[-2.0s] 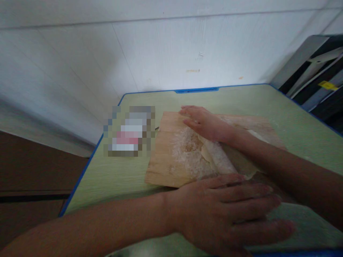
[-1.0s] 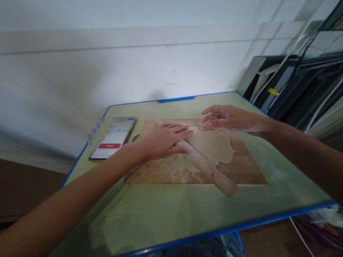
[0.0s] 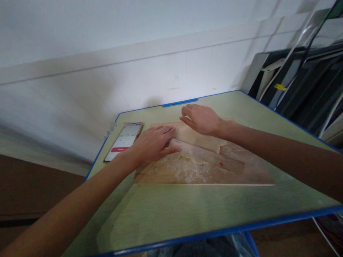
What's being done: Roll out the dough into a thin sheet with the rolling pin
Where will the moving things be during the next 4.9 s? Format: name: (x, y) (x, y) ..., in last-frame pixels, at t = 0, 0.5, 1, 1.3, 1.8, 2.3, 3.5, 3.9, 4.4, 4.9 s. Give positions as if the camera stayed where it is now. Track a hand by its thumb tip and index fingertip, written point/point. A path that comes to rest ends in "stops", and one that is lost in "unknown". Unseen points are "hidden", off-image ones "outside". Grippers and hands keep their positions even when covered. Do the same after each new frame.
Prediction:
wooden rolling pin: (196, 151) (196, 145) (195, 152) (189, 153) (182, 159) (199, 152) (187, 161) (199, 148) (199, 139) (202, 150)
left hand: (181, 149)/(176, 134) (184, 130)/(183, 122) (187, 128)/(183, 122) (184, 133)/(182, 124) (175, 141)/(176, 130) (188, 121)/(184, 117) (175, 135)/(174, 126) (184, 155)/(182, 135) (186, 161)/(183, 138) (208, 198)/(192, 150)
right hand: (181, 117)/(183, 118) (198, 153)/(192, 137) (196, 176)/(194, 143) (194, 180)/(193, 152) (187, 189)/(185, 159) (205, 157)/(198, 138) (198, 177)/(199, 167) (231, 150)/(228, 144) (212, 121)/(207, 119) (222, 129)/(214, 125)

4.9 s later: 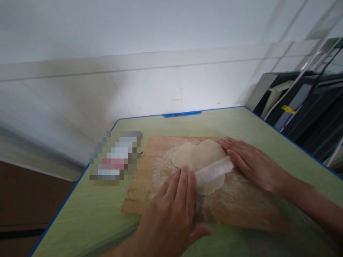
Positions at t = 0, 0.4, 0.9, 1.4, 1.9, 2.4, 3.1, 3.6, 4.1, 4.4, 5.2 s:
wooden rolling pin: (205, 176) (205, 186) (214, 197) (207, 179) (206, 176) (206, 188) (208, 200) (203, 206) stops
sheet of dough: (202, 161) (202, 161) (202, 161) (202, 161) (202, 161) (202, 161) (202, 161) (201, 163) (202, 164) (202, 165) (193, 155)
left hand: (209, 240)/(194, 175) outside/(199, 188) outside/(207, 198) (204, 205)/(195, 171) (207, 192)/(192, 156) (214, 232)/(197, 172) (212, 244)/(204, 189) (195, 144)/(185, 148) unknown
right hand: (229, 154)/(219, 145) (236, 168)/(227, 148) (250, 189)/(242, 162) (231, 166)/(220, 146) (230, 164)/(217, 148) (238, 188)/(225, 164) (241, 204)/(230, 180) (245, 200)/(233, 186) (246, 200)/(233, 189) (247, 200)/(232, 186) (248, 201)/(236, 187)

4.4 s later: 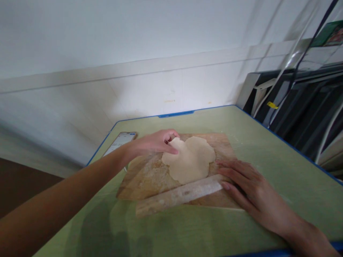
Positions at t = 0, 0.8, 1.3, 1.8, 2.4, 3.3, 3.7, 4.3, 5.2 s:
wooden rolling pin: (186, 193) (188, 193) (189, 194) (189, 198) (191, 193) (184, 146) (184, 147) (183, 155) (181, 173)
sheet of dough: (189, 158) (184, 152) (186, 154) (186, 156) (181, 151) stops
left hand: (180, 153)/(180, 144) (184, 130)/(183, 121) (186, 129)/(191, 123) (191, 128)/(193, 130) (188, 182)/(180, 182) (172, 144)/(172, 139) (174, 135)/(173, 130) (171, 146)/(172, 136) (173, 192)/(165, 154)
right hand: (223, 185)/(213, 175) (223, 186)/(215, 176) (226, 187)/(215, 175) (226, 188)/(214, 173) (221, 187)/(215, 173) (197, 139)/(192, 131) (196, 140)/(191, 135) (198, 152)/(197, 141) (203, 188)/(201, 161)

